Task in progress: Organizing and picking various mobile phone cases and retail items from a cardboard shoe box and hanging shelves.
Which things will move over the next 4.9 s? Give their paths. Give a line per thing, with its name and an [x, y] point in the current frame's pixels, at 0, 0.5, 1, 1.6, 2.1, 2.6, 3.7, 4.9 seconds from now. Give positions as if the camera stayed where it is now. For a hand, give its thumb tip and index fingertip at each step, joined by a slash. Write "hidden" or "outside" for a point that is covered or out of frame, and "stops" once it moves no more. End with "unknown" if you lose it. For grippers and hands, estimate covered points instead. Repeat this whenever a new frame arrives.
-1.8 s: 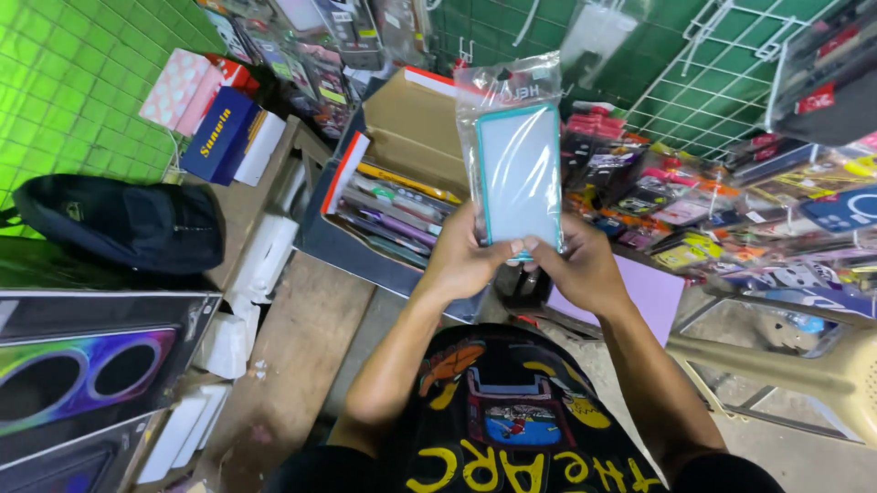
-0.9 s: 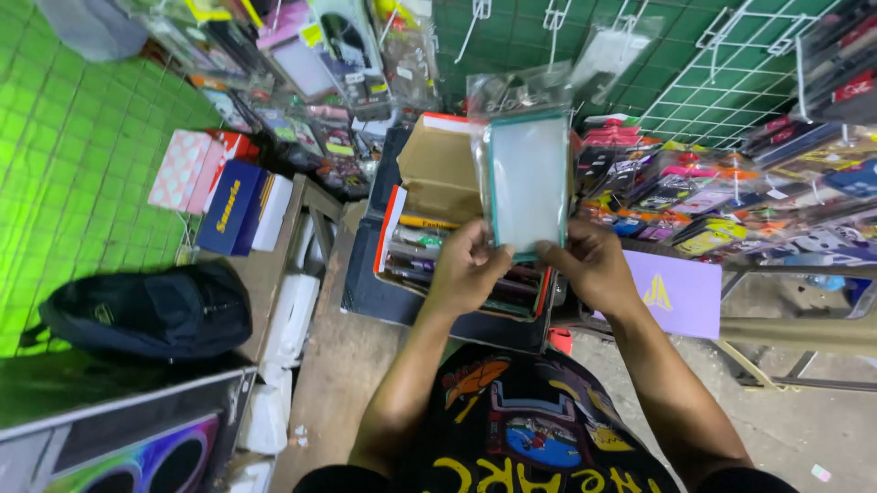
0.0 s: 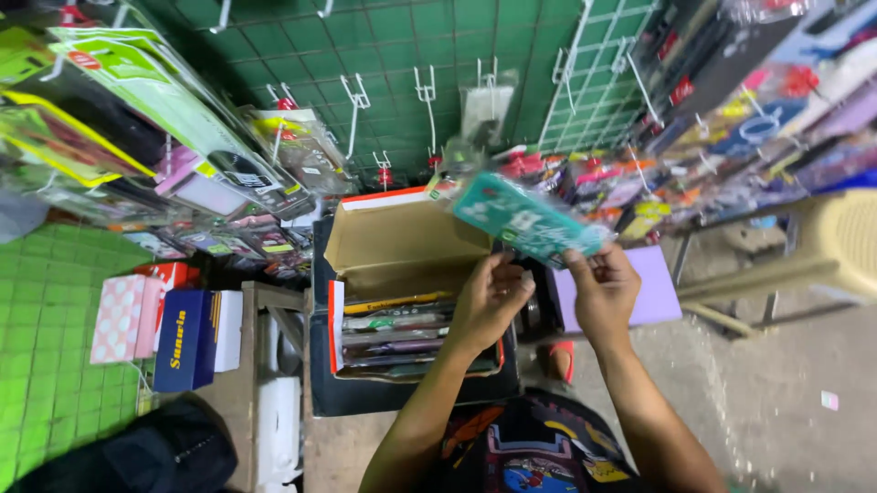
teal phone case in plastic sleeve: [528, 222] [563, 185] [558, 120] [555, 79] [542, 31] [540, 20] [549, 61] [549, 61]
left hand: [528, 284]/[517, 259] [575, 236]/[575, 224] [555, 184]/[552, 178] [545, 145]/[533, 129] [528, 92]/[511, 79] [527, 68]/[513, 60] [456, 237]/[450, 227] [380, 341]/[370, 332]
right hand: [570, 256]/[573, 246] [592, 228]/[589, 211] [578, 179]/[578, 163] [575, 141]/[576, 123] [557, 92]/[561, 87] [553, 73]/[564, 60] [548, 204]/[546, 198] [406, 314]/[405, 298]

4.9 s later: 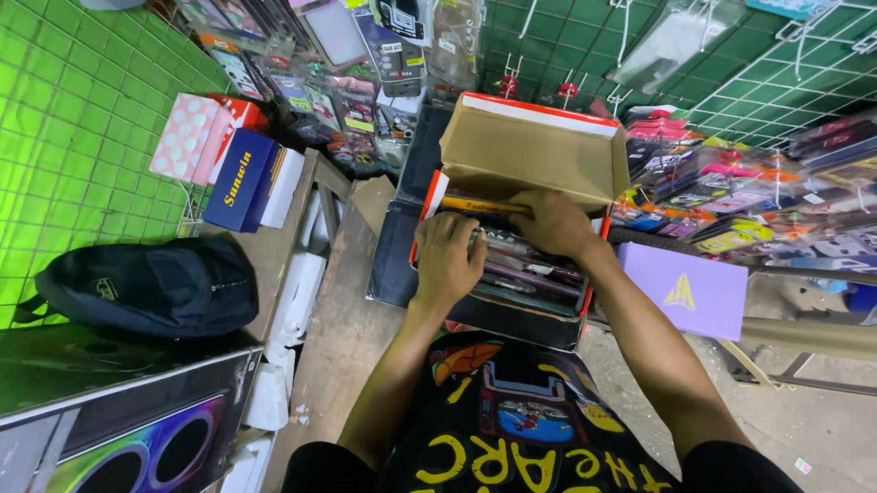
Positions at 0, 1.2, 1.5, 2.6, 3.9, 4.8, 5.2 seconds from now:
black line-art phone case with yellow label: [496, 207] [550, 158] [562, 174] [768, 192] [838, 181] [736, 123] [787, 65]
left hand: [482, 236]/[476, 224] [522, 228]/[505, 201] [515, 230]/[510, 215] [738, 257]/[728, 257] [830, 251]/[815, 221] [706, 165]/[730, 134] [748, 111]/[778, 59]
right hand: [511, 220]/[511, 205] [539, 227]/[543, 213] [554, 230]/[556, 234] [756, 264]/[745, 259] [802, 253]/[789, 246] [744, 196]/[753, 164] [792, 140]/[803, 107]

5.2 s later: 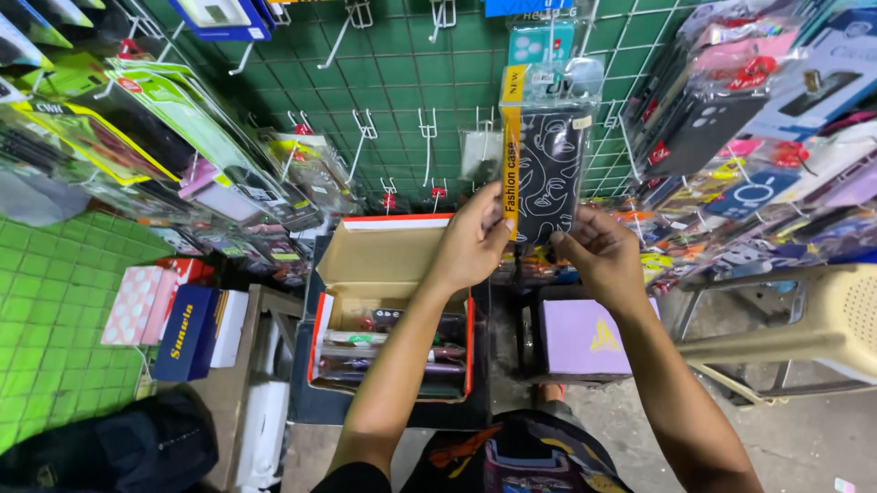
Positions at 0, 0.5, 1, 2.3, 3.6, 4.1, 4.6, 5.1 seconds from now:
black line-art phone case with yellow label: [545, 175] [548, 153] [542, 92] [540, 99] stops
black and red anime phone case: [384, 320] [384, 320] [384, 320] [384, 320] [348, 342] [356, 310] [334, 343] [332, 321]
left hand: [512, 222]/[517, 182] [518, 205]/[518, 166] [516, 136]/[515, 125] [469, 282]/[466, 276] [372, 368]/[369, 355] [377, 357]/[372, 342] [379, 360]/[387, 344] [372, 345]/[382, 326]
right hand: [557, 236]/[555, 209] [562, 216]/[560, 195] [551, 146]/[550, 135] [575, 220]/[575, 210] [415, 340]/[413, 317] [415, 315]/[422, 303] [417, 349]/[417, 336] [423, 354]/[429, 355]

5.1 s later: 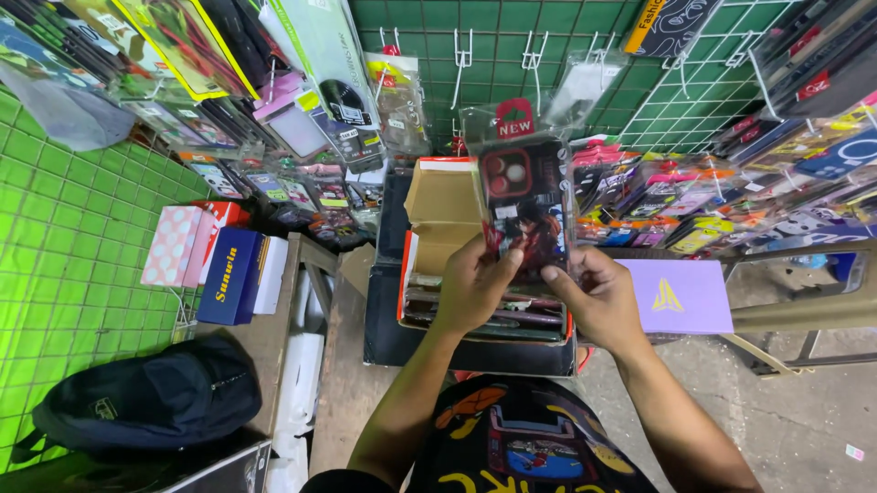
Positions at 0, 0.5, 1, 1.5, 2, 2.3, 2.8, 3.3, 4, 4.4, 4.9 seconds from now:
black and red anime phone case: [526, 208] [491, 201] [500, 213] [514, 222] [584, 190] [593, 177] [655, 140] [704, 94] [718, 42] [700, 9] outside
left hand: [518, 252]/[520, 237] [521, 265]/[513, 234] [510, 272]/[503, 241] [521, 275]/[514, 248] [529, 254]/[518, 244] [626, 254]/[615, 219] [645, 201]/[649, 180] [654, 148]/[662, 110] [664, 102]/[670, 73] [650, 63]/[650, 35] [621, 47]/[622, 21]
right hand: [548, 272]/[553, 273] [521, 276]/[525, 250] [534, 259]/[537, 248] [548, 271]/[546, 269] [596, 250]/[593, 247] [619, 244]/[634, 223] [704, 206]/[721, 185] [704, 165]/[704, 146] [714, 118]/[706, 114] [700, 78]/[695, 67] [677, 60]/[679, 49]

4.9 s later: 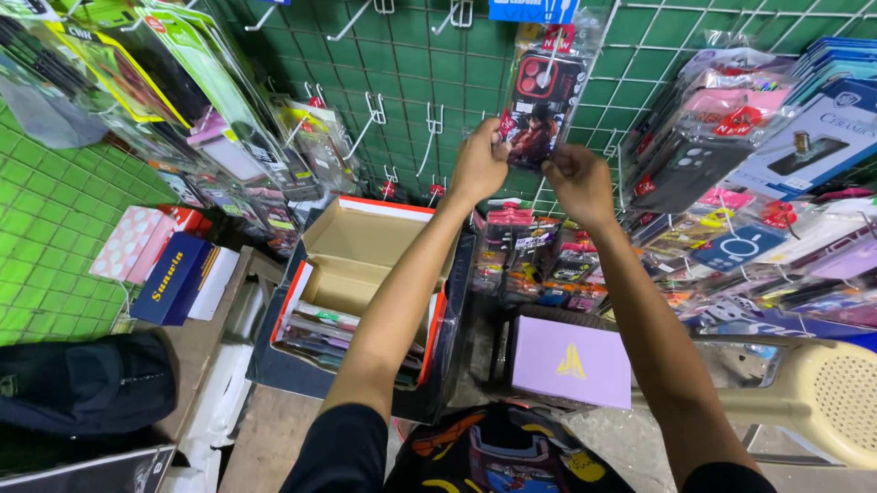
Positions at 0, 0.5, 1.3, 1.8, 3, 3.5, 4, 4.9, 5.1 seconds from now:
black and red anime phone case: [539, 110] [540, 102] [546, 131] stops
cream butterfly phone case: [326, 315] [326, 315] [326, 315] [326, 315] [341, 313] [303, 298] [317, 275] [348, 284] [360, 284]
left hand: [503, 146]/[505, 124] [508, 136]/[500, 118] [401, 276]/[400, 263] [321, 319]/[322, 309] [279, 326]/[283, 299] [269, 328]/[265, 310] [280, 350]/[280, 331] [313, 356]/[323, 358] [320, 351]/[328, 360]
right hand: [548, 165]/[554, 155] [552, 155]/[556, 145] [517, 244]/[517, 243] [384, 356]/[381, 341] [393, 309]/[394, 299] [380, 311]/[389, 292] [338, 346]/[335, 324] [344, 346]/[342, 335] [350, 346]/[347, 333]

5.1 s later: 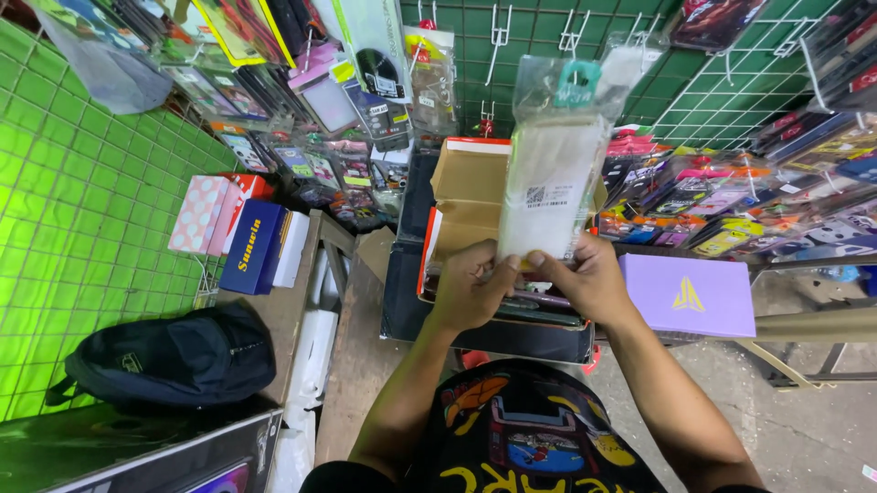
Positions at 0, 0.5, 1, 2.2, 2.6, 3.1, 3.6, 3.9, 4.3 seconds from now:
cream butterfly phone case: [551, 189] [603, 194] [680, 142] [726, 61] [727, 31] [715, 4] outside [729, 3] [729, 3]
left hand: [513, 261]/[515, 272] [564, 245]/[561, 252] [718, 220]/[700, 182] [692, 97]/[703, 72] [693, 68]/[697, 46] [673, 36]/[665, 5] [609, 128]/[603, 104] [513, 214]/[507, 201] [482, 248]/[481, 236]
right hand: [537, 257]/[528, 246] [595, 255]/[589, 240] [672, 221]/[696, 181] [747, 121]/[740, 105] [743, 90]/[739, 78] [717, 62]/[715, 52] [721, 59]/[721, 48] [739, 94]/[742, 81] [570, 245]/[563, 229]

